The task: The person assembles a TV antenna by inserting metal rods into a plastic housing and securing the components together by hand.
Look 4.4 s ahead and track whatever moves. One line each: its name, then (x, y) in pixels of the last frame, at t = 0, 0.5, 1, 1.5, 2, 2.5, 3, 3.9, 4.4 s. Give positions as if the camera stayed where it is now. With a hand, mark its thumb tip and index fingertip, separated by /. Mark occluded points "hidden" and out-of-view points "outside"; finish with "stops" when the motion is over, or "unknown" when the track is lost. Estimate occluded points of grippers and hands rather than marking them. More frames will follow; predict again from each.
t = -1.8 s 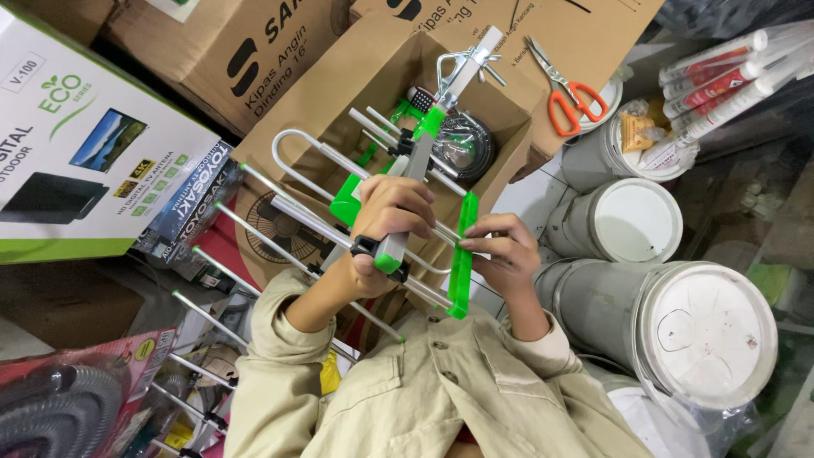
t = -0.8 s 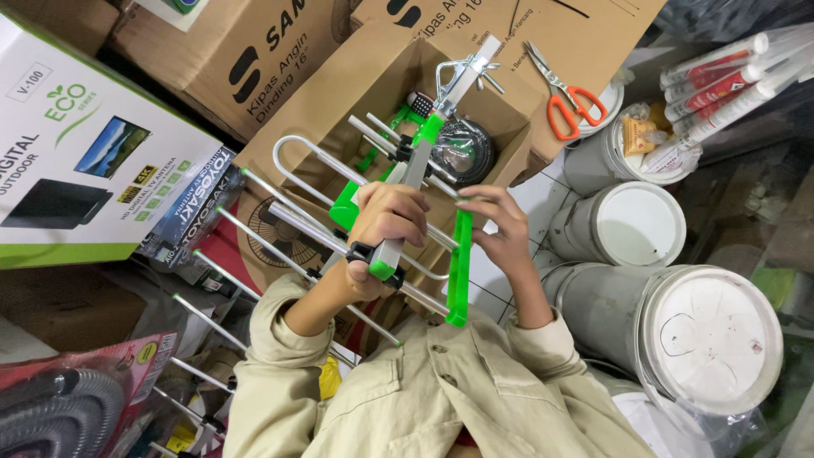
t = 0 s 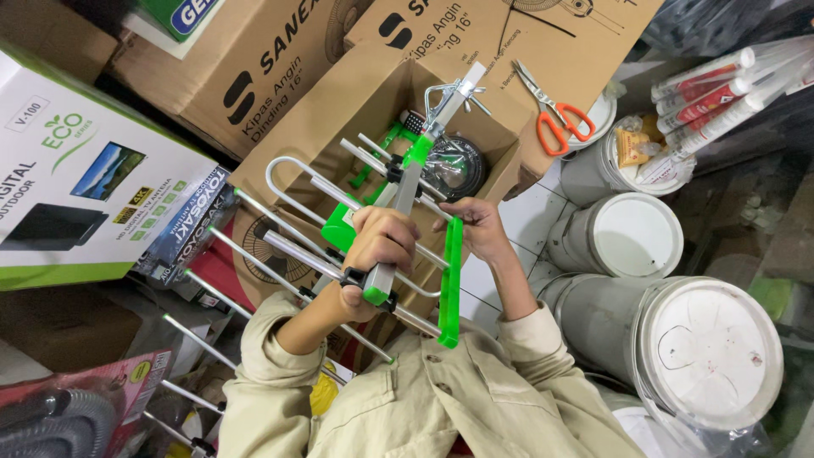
silver TV antenna with green housing: (350, 229) (345, 228) (344, 229) (342, 228) (339, 230) (342, 226) (337, 230) (326, 233) (343, 260)
long green plastic rod bracket: (452, 281) (448, 283) (447, 286) (445, 284) (447, 292) (445, 294) (439, 295) (423, 304) (427, 313)
left hand: (351, 289)/(407, 268) (350, 285)/(403, 266) (342, 285)/(400, 268) (338, 287)/(397, 270) (342, 293)/(396, 275) (345, 291)/(396, 276) (335, 298)/(389, 282) (304, 320)/(369, 269) (297, 264)/(339, 198)
right hand: (453, 229)/(444, 208) (460, 231)/(457, 214) (450, 236)/(451, 222) (445, 240)/(448, 227) (452, 251)/(446, 233) (451, 261)/(444, 239) (463, 256)/(444, 214) (453, 103)/(435, 93) (445, 113)/(431, 107)

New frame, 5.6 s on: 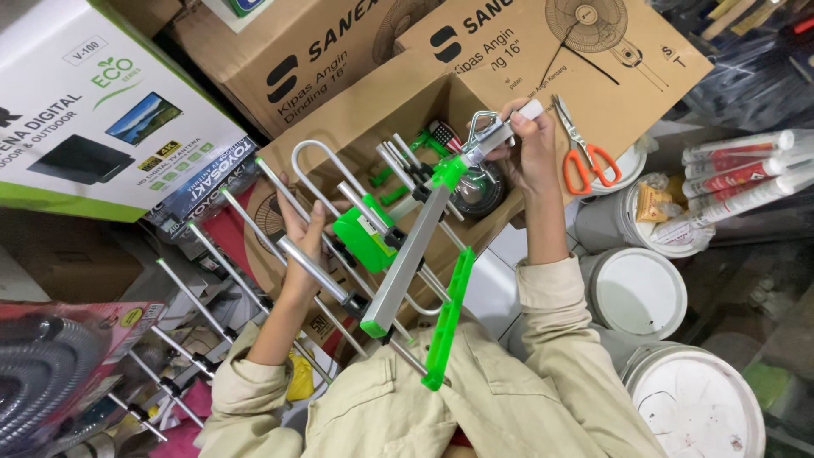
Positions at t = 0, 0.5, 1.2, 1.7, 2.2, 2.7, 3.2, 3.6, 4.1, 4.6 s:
silver TV antenna with green housing: (365, 237) (388, 226) (401, 182) (427, 170) (431, 154) (425, 136) (422, 137) (425, 138) (415, 146) (428, 146)
long green plastic rod bracket: (449, 318) (477, 339) (514, 301) hidden hidden hidden hidden (517, 183) (524, 221) (525, 209)
left hand: (317, 205)/(284, 175) (334, 191)/(287, 153) (335, 136)/(257, 83) (361, 131)/(275, 92) (374, 121)/(303, 80) (362, 105)/(283, 74) (371, 104)/(304, 71) (372, 100)/(365, 75) (330, 109)/(340, 96) (240, 190)/(194, 173)
right hand: (517, 112)/(504, 115) (585, 103)/(566, 94) (663, 25)/(626, 23) (685, 30)/outside (643, 13)/outside outside (584, 217)/(569, 138) (496, 239)/(512, 233) (502, 290)/(522, 284) (512, 258)/(526, 249)

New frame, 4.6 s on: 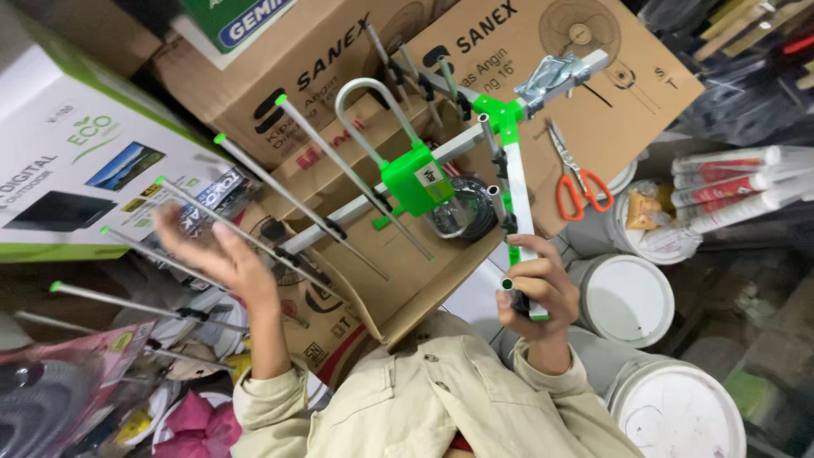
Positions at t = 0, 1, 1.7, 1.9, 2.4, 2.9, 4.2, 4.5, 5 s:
silver TV antenna with green housing: (415, 181) (400, 174) (413, 187) (416, 191) (419, 202) (425, 209) (475, 221) (485, 217) (504, 236)
long green plastic rod bracket: (511, 242) (500, 225) (519, 227) (528, 226) (529, 239) (529, 246) (574, 284) (569, 282) (593, 303)
left hand: (227, 226)/(179, 211) (199, 223)/(229, 218) (220, 254)/(250, 253) (227, 271)/(255, 268) (237, 283)/(265, 281) (243, 286)/(269, 284) (283, 290)/(307, 286) (282, 285)/(305, 281) (308, 302)/(331, 298)
right hand: (499, 289)/(513, 282) (485, 262)/(500, 252) (511, 277)/(529, 259) (521, 280)/(539, 259) (521, 289)/(534, 268) (536, 298)/(559, 286) (609, 334)/(633, 327) (617, 346)/(632, 339) (656, 354)/(678, 350)

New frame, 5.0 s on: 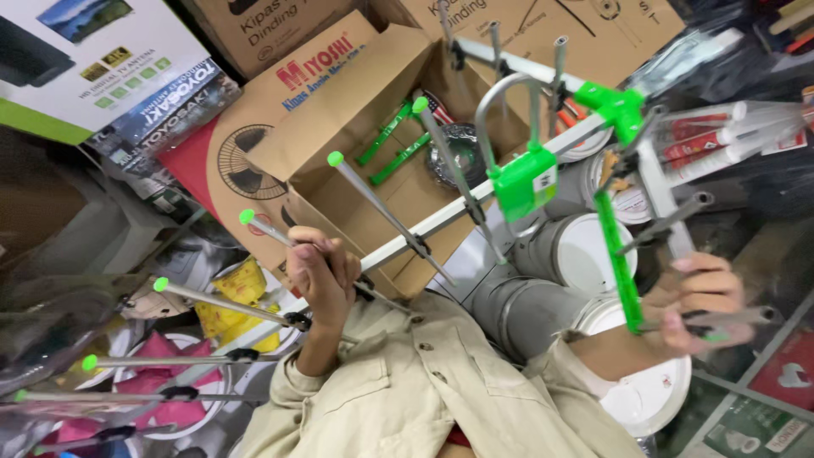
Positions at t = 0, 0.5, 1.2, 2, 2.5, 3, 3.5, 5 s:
silver TV antenna with green housing: (524, 184) (559, 197) (529, 176) (442, 141) (420, 136) (411, 135) (404, 138) (412, 151)
long green plastic rod bracket: (618, 262) (628, 272) (590, 255) (503, 204) (494, 188) (492, 199) (490, 198) (503, 210)
left hand: (295, 251)/(320, 246) (350, 279)/(369, 273) (286, 311)/(307, 279) (258, 221)/(273, 202) (254, 236)/(242, 218) (502, 148)/(501, 97) (500, 107)/(512, 54) (530, 121)/(531, 114)
right hand: (664, 313)/(685, 308) (693, 329)/(707, 327) (637, 287)/(646, 282) (537, 223)/(538, 207) (518, 214)/(539, 190) (513, 215)/(527, 200) (478, 240)/(517, 198) (523, 168)/(514, 182)

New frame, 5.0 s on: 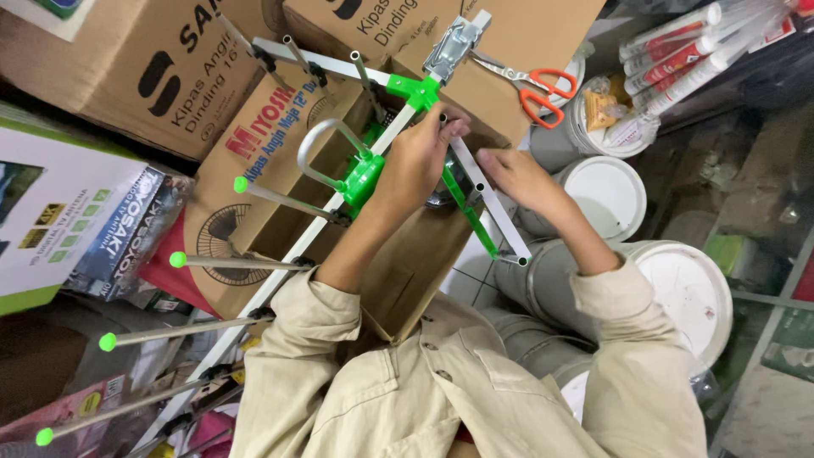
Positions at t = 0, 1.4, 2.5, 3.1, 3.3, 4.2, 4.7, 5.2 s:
long green plastic rod bracket: (468, 211) (461, 212) (454, 209) (451, 213) (453, 208) (454, 200) (455, 202) (459, 207)
left hand: (456, 126)/(455, 118) (329, 199)/(270, 184) (319, 191)/(313, 183) (318, 196)/(312, 188) (315, 197)/(309, 188) (314, 193)/(307, 185) (318, 194)/(310, 187) (323, 197)/(317, 190)
right hand: (481, 158)/(480, 171) (457, 155)/(428, 188) (482, 191)/(436, 189) (485, 208)/(439, 182) (499, 208)/(464, 178) (505, 246)/(481, 207) (556, 179)/(504, 157) (454, 144)/(420, 152)

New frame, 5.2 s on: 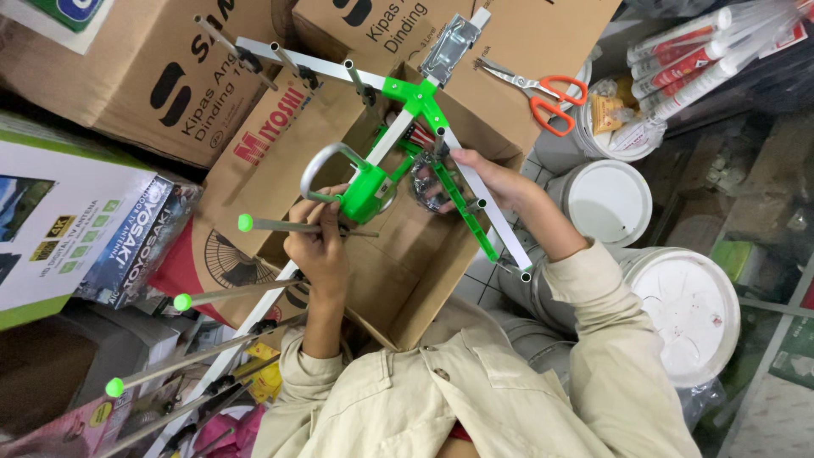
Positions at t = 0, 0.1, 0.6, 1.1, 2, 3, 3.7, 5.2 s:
right hand: (459, 147)/(426, 156) (456, 153)/(424, 161) (462, 155)/(425, 149) (463, 157)/(433, 155) (446, 146)/(442, 149) (486, 220)/(471, 209) (483, 216)/(471, 207) (514, 266)/(503, 253)

